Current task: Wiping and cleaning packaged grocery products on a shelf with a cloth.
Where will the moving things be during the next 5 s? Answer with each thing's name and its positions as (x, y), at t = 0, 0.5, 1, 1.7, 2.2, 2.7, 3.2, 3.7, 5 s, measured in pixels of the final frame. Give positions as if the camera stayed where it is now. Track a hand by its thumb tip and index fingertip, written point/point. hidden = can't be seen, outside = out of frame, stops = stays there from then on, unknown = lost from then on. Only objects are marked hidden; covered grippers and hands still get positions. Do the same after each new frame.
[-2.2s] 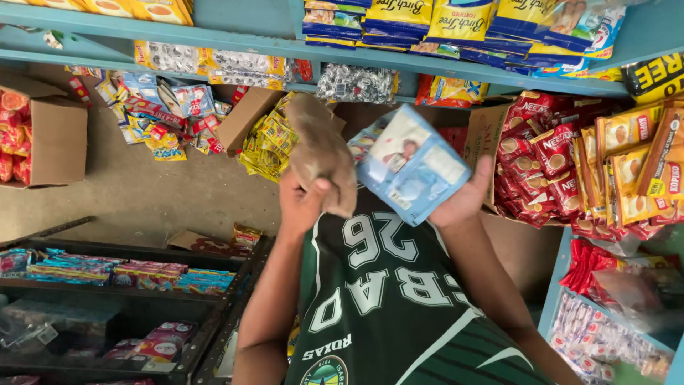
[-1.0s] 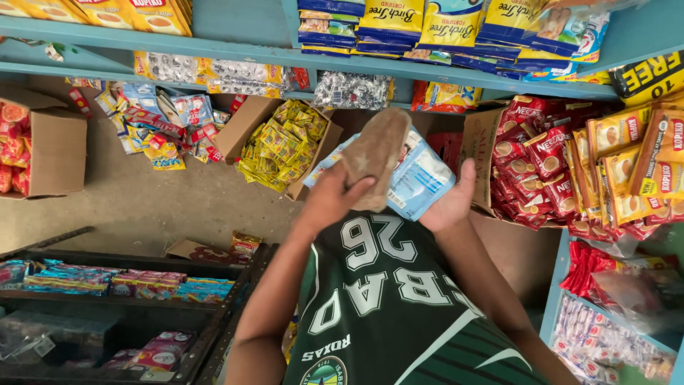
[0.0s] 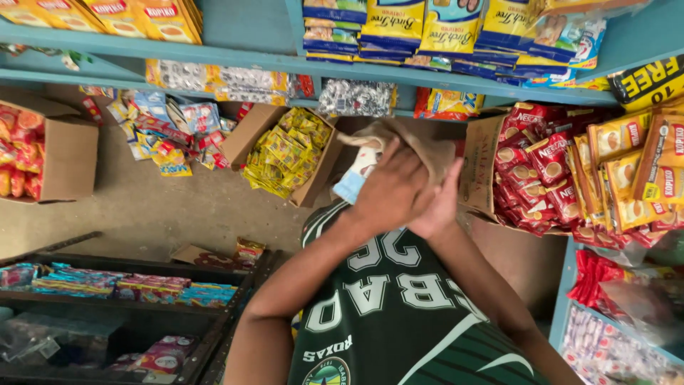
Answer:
brown star-patterned cloth: (406, 148) (405, 148) (365, 161) (352, 166) (348, 151) (309, 156) (403, 142) (364, 140) (324, 150)
light blue Nescafe sachet strip: (361, 176) (355, 159) (399, 200) (414, 180) (396, 195) (408, 174) (444, 182) (424, 179) (396, 172)
left hand: (438, 191)/(428, 168) (425, 213)/(418, 178) (390, 154)/(376, 154) (358, 185)/(356, 169) (355, 168)/(354, 156) (346, 208)/(347, 177) (421, 206)/(421, 193) (396, 191)/(403, 155) (344, 182)/(339, 167)
right hand: (462, 158)/(410, 147) (469, 143)/(413, 129) (459, 169)/(386, 161) (494, 182)/(411, 153) (455, 200)/(397, 171) (487, 169)/(419, 155) (510, 170)/(442, 143) (488, 171)/(425, 153) (438, 156)/(412, 154)

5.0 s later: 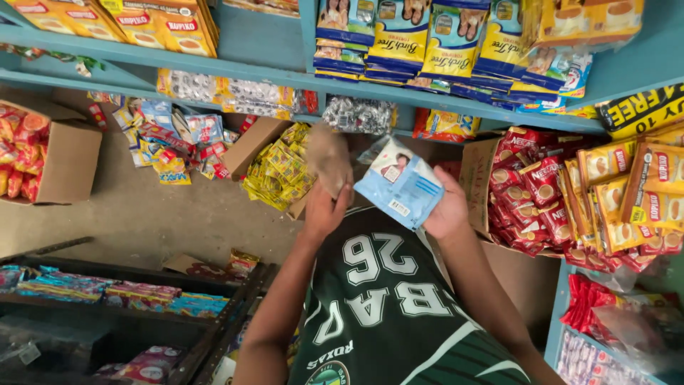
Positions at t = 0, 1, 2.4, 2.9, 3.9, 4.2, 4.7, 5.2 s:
brown star-patterned cloth: (329, 158) (366, 179) (338, 154) (329, 158) (402, 161) (377, 172) (397, 163) (384, 176)
light blue Nescafe sachet strip: (399, 183) (401, 201) (395, 172) (420, 162) (425, 156) (424, 161) (356, 191) (420, 166)
left hand: (347, 190)/(343, 175) (383, 199)/(374, 195) (355, 155)/(349, 145) (319, 186)/(327, 170) (430, 208)/(426, 189) (401, 216)/(396, 199) (438, 195)/(422, 184) (421, 220)/(398, 213)
right hand: (440, 169)/(414, 166) (429, 182)/(393, 221) (421, 173)/(394, 163) (458, 168)/(431, 151) (457, 157)/(418, 155) (473, 161)/(429, 145) (453, 166)/(409, 157) (452, 180)/(414, 181)

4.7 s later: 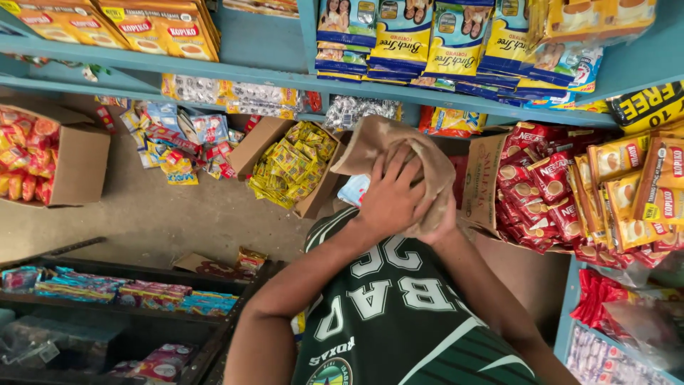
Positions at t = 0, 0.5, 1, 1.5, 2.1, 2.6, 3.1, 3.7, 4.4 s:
brown star-patterned cloth: (398, 160) (385, 175) (387, 177) (399, 166) (394, 167) (384, 171) (360, 182) (343, 148) (381, 167)
light blue Nescafe sachet strip: (357, 189) (422, 163) (427, 162) (430, 161) (434, 159) (428, 156) (422, 161) (402, 172) (438, 147)
left hand: (439, 192)/(423, 181) (423, 217)/(400, 211) (410, 209)/(390, 200) (441, 211)/(422, 195) (421, 214)/(410, 201) (411, 213)/(395, 197) (368, 179)/(362, 176) (352, 157)/(345, 144) (396, 177)/(382, 152)
right hand: (453, 163)/(409, 155) (454, 177)/(416, 179) (470, 164)/(429, 154) (466, 163)/(417, 162) (464, 169)/(424, 165) (444, 168)/(421, 157) (467, 165)/(433, 144) (433, 171)/(403, 159) (456, 171)/(409, 157)

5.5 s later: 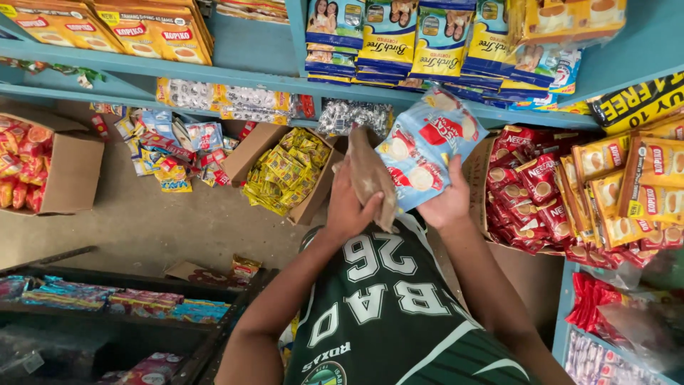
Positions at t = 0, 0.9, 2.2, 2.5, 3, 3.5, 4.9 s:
brown star-patterned cloth: (370, 176) (367, 162) (345, 195) (358, 178) (347, 170) (395, 154) (387, 164)
light blue Nescafe sachet strip: (427, 150) (427, 156) (401, 180) (404, 182) (414, 174) (352, 185) (432, 156)
left hand: (381, 195)/(366, 164) (396, 187)/(376, 156) (351, 191)/(355, 191) (362, 168)/(366, 174) (357, 182)/(349, 176) (426, 203)/(413, 184) (408, 215)/(397, 204)
right hand: (467, 153)/(422, 140) (459, 165)/(429, 144) (458, 167)/(423, 153) (465, 187)/(411, 159) (480, 175)/(423, 153) (458, 171)/(414, 168) (471, 161)/(421, 147)

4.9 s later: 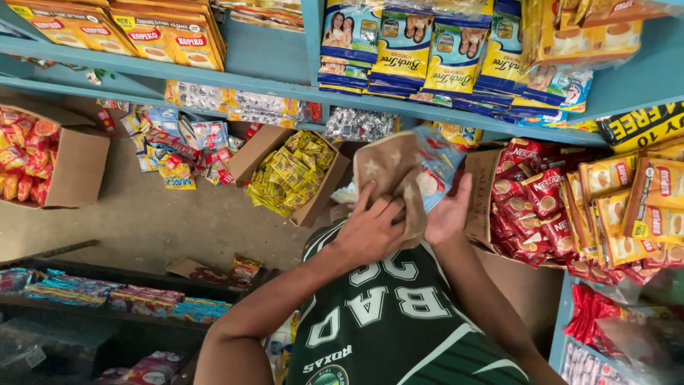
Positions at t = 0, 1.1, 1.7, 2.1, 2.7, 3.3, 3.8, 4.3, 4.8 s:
brown star-patterned cloth: (390, 180) (359, 184) (362, 199) (341, 167) (332, 184) (362, 183) (361, 181) (345, 180) (385, 164)
light blue Nescafe sachet strip: (434, 171) (412, 175) (416, 182) (398, 188) (409, 182) (406, 201) (406, 195) (396, 194) (434, 176)
left hand: (410, 231)/(399, 219) (361, 192)/(357, 181) (368, 193)/(362, 190) (337, 160)/(334, 154) (343, 200)/(339, 190) (379, 203)/(375, 196) (382, 203)/(380, 196) (346, 190)/(348, 182) (417, 234)/(408, 222)
right hand: (473, 178)/(423, 162) (484, 175)/(421, 155) (478, 180)/(425, 157) (456, 190)/(408, 173) (453, 201)/(411, 175) (418, 227)/(394, 196) (419, 220)/(392, 188) (431, 211)/(398, 187) (471, 180)/(420, 163)

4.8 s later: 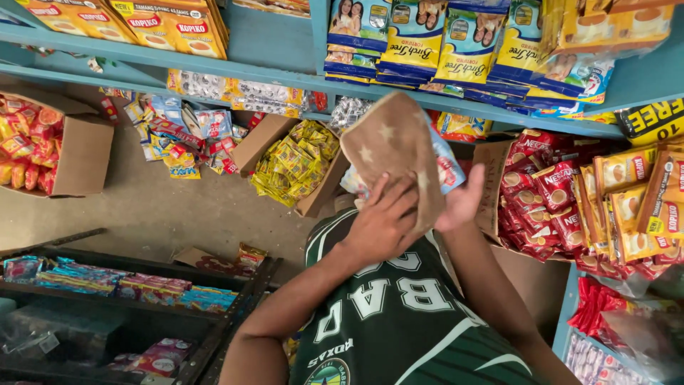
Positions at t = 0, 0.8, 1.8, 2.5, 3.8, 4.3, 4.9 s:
brown star-patterned cloth: (395, 152) (380, 163) (363, 193) (386, 144) (382, 191) (381, 194) (352, 192)
light blue Nescafe sachet strip: (445, 166) (430, 167) (422, 178) (404, 207) (416, 158) (416, 160) (406, 179)
left hand: (427, 225)/(417, 212) (392, 216)/(387, 206) (378, 198)/(373, 198) (409, 163)/(400, 149) (406, 210)/(403, 200) (407, 213)/(401, 204) (374, 196)/(360, 198)
right hand: (483, 170)/(431, 152) (494, 173)/(431, 144) (485, 182)/(450, 156) (437, 193)/(404, 185) (466, 168)/(434, 150) (471, 167)/(429, 151) (477, 172)/(419, 158)

